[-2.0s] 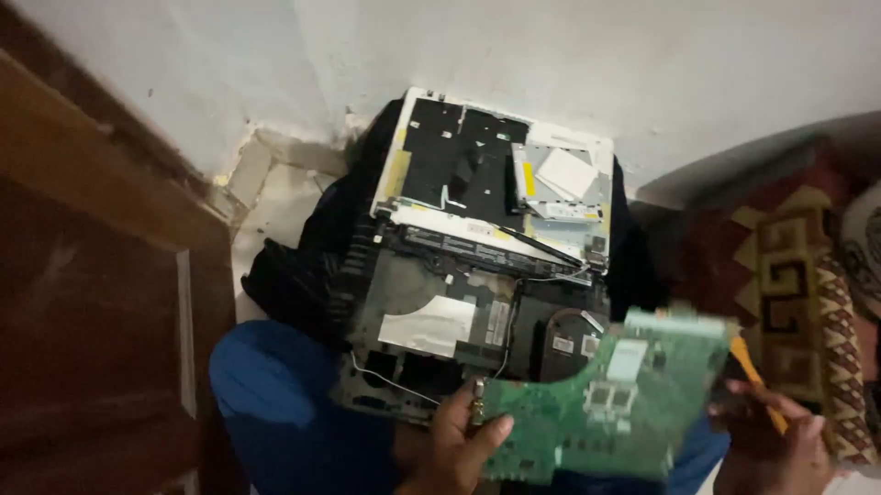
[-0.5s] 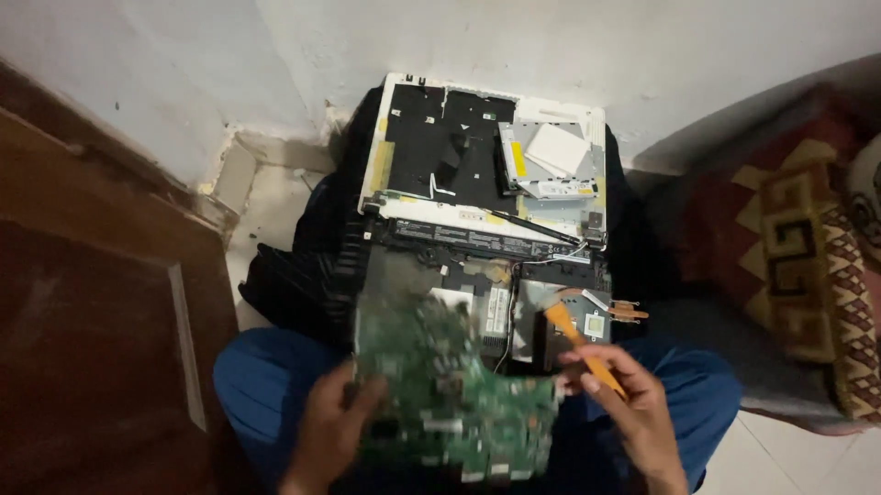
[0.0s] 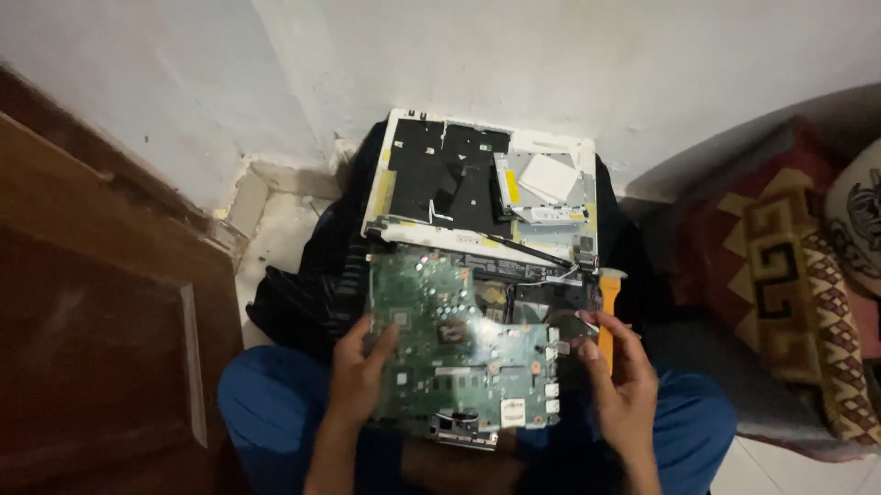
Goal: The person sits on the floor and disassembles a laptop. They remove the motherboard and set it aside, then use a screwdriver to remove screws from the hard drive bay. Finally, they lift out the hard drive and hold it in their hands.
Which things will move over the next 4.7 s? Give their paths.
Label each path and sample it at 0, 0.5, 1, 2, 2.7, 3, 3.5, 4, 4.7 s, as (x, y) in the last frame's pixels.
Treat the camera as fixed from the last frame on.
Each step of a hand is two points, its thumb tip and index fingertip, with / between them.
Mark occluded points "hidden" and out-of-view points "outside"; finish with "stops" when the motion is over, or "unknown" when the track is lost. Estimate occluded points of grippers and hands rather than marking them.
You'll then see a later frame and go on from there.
green laptop motherboard: (458, 355) (377, 381) (429, 339) (429, 326) (425, 174) (420, 180) (419, 186) (418, 193) (399, 162)
orange plastic pry tool: (607, 319) (535, 305) (511, 307) stops
left hand: (395, 328)/(402, 316) (297, 368)/(304, 354) (373, 316)/(373, 300) (374, 295)/(360, 274) (363, 165)/(354, 149) (365, 155)/(349, 152) (375, 178)/(345, 169) (372, 189)/(357, 173) (336, 157)/(322, 136)
right hand: (588, 345)/(594, 316) (508, 342)/(522, 292) (514, 362)/(528, 323) (503, 356)/(520, 321) (484, 198)/(496, 172) (484, 188)/(496, 175) (546, 336)/(543, 315) (540, 379)/(542, 360) (597, 430)/(595, 401)

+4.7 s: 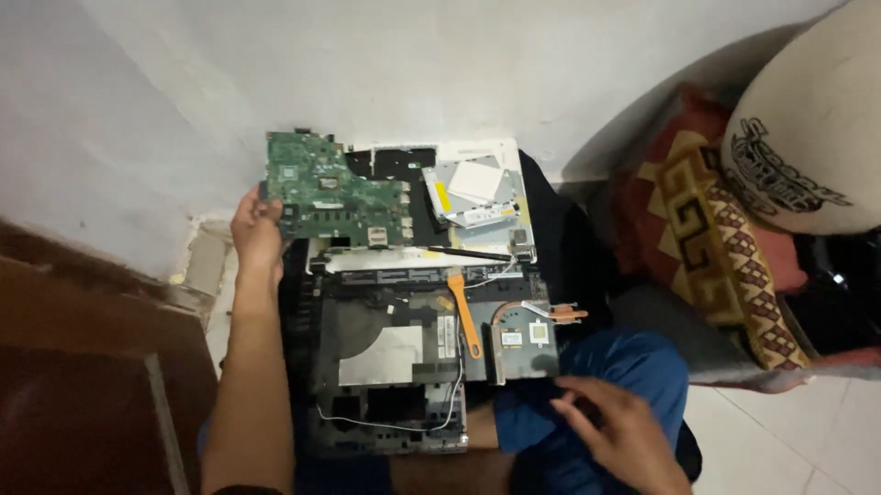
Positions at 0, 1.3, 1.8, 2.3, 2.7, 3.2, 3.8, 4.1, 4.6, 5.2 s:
green laptop motherboard: (335, 195) (354, 202) stops
silver optical drive: (469, 194) (469, 194) (469, 194) (471, 191) (463, 189) (463, 186) (402, 350) (401, 342) (427, 287) (386, 356)
white square pad: (475, 183) (475, 183) (476, 170) (479, 151) stops
left hand: (275, 203)/(259, 185) (212, 338)/(203, 330) (209, 335)/(212, 328) (215, 325)/(217, 323) (215, 328)/(218, 323) (220, 329)/(222, 325) (222, 336)/(223, 331) (325, 348)/(323, 331) (322, 366)/(327, 353) (338, 371)/(356, 362)
right hand: (556, 411)/(552, 383) (542, 283)/(546, 256) (449, 193)/(465, 168) (428, 177)/(484, 145) (411, 205)/(474, 145) (417, 207)/(473, 148) (395, 423)/(375, 310) (398, 411)/(376, 302) (430, 320)/(393, 273) (429, 341)/(395, 351)

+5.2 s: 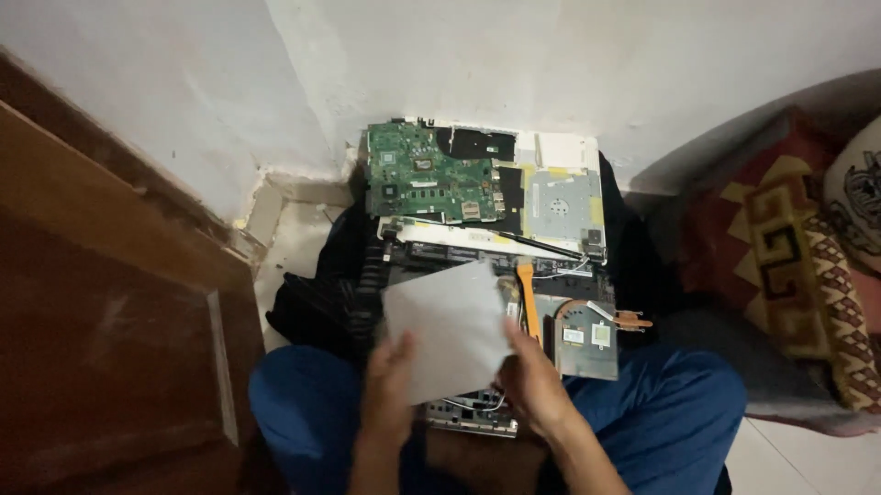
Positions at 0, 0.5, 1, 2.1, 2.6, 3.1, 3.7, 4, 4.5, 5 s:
silver optical drive: (446, 330) (330, 355) (372, 358) (418, 362) (418, 359) (425, 353) (438, 322) (442, 319) stops
black hard drive in caddy: (465, 325) (463, 323) (464, 313) (561, 179) stops
thin black screwdriver: (541, 246) (541, 246) (541, 246) (541, 246) (541, 246) (541, 246) (532, 242) (540, 232) (532, 293) (516, 277)
left hand: (406, 336)/(418, 330) (286, 369)/(284, 349) (321, 371)/(333, 353) (368, 360)/(380, 343) (378, 356)/(385, 340) (383, 346)/(399, 331) (423, 313)/(400, 298) (432, 321)/(396, 292) (495, 323)/(470, 278) (495, 319)/(471, 275)
right hand: (507, 320)/(463, 326) (471, 327)/(489, 345) (493, 324)/(504, 333) unknown

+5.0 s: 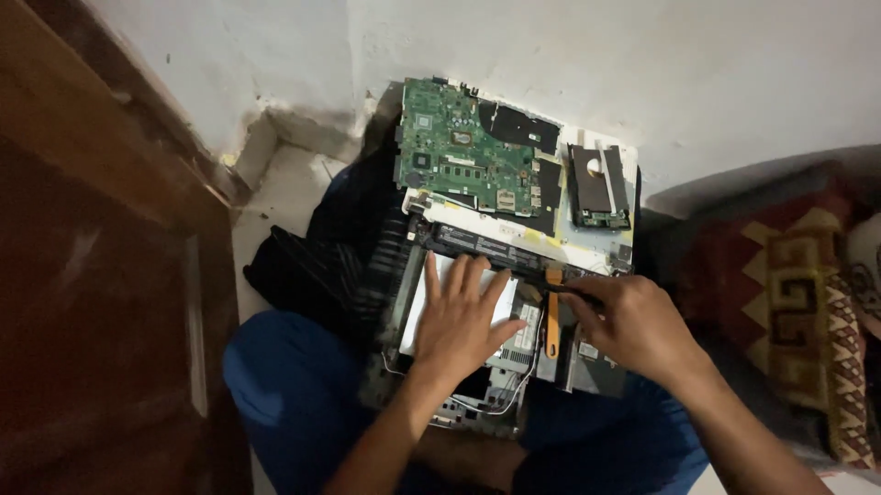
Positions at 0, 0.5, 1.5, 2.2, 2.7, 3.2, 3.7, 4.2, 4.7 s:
thin black screwdriver: (564, 290) (560, 286) (559, 289) (526, 277) hidden hidden hidden hidden (546, 273)
right hand: (567, 300)/(562, 286) (567, 299)/(563, 280) (559, 298)/(556, 292) (558, 292)/(569, 295) (543, 276)/(547, 287) (565, 281)/(571, 265) (575, 281)/(565, 280) (564, 276)/(566, 272) (564, 277)/(563, 265)

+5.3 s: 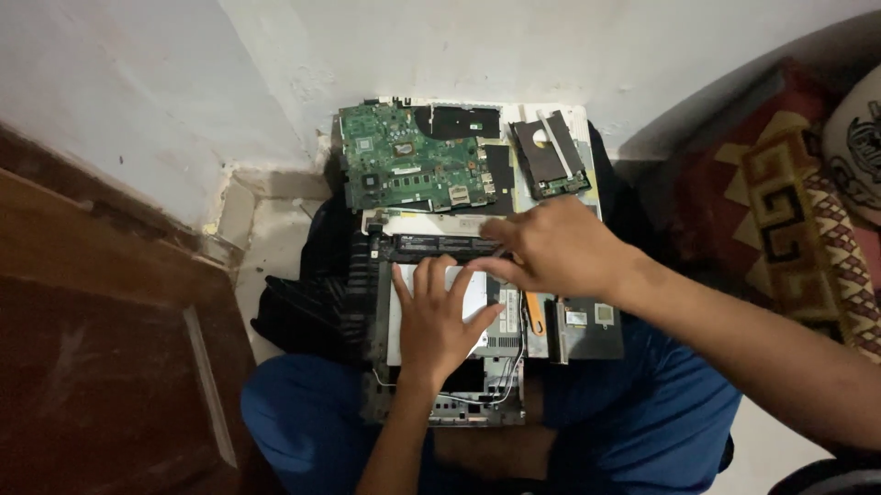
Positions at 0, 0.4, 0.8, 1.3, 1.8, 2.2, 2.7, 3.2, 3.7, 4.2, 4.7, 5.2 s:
thin black screwdriver: (498, 255) (495, 257) (503, 255) (543, 255) (626, 313) (622, 319) (617, 307) (616, 304) (614, 303) (609, 301) (612, 306) (626, 304)
left hand: (495, 308)/(470, 270) (496, 309)/(471, 267) (496, 309)/(471, 267) (497, 308)/(472, 265) (543, 311)/(536, 288) (589, 313)/(578, 307) (556, 313)/(558, 308) (504, 300)/(506, 298) (509, 304)/(517, 304) (527, 234)/(547, 234) (520, 224)/(534, 230) (464, 270)/(462, 249)
right hand: (482, 263)/(492, 247) (499, 246)/(504, 248) (503, 251)/(510, 244) (565, 245)/(557, 239) (657, 308)/(653, 305) (648, 311)/(644, 305) (647, 302)/(643, 298) (646, 299)/(642, 297) (642, 298)/(639, 297) (641, 298)/(636, 302) (639, 301)/(637, 303) (630, 313)/(639, 299)

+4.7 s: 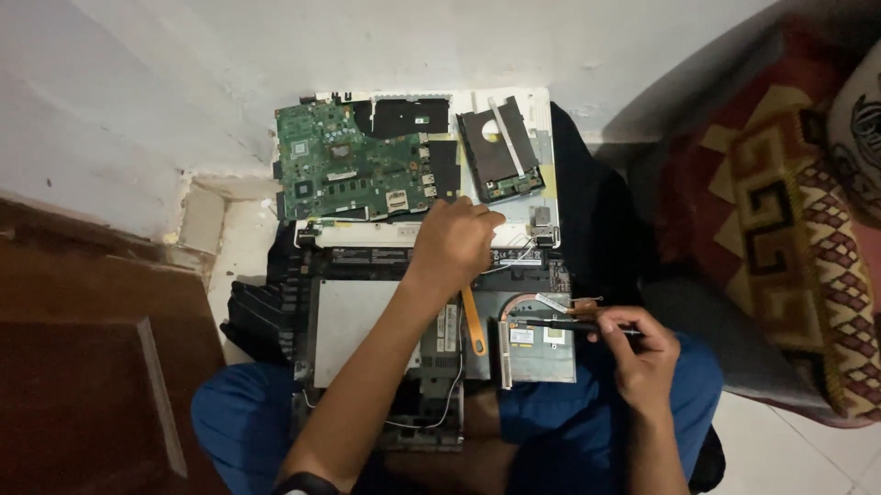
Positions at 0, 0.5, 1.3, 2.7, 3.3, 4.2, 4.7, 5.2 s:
silver optical drive: (363, 331) (375, 336) (386, 323) stops
thin black screwdriver: (573, 326) (587, 324) (427, 374) (374, 381) (358, 375) (368, 387) (365, 385) (372, 384)
left hand: (474, 232)/(491, 237) (394, 293)/(391, 269) (409, 335)/(392, 288) stops
right hand: (602, 320)/(600, 322) (591, 334)/(601, 319) (438, 389)/(439, 371) (387, 383)/(410, 398) (384, 387)/(367, 379) (371, 401)/(380, 380) (372, 406)/(381, 379) (375, 394)/(375, 368)

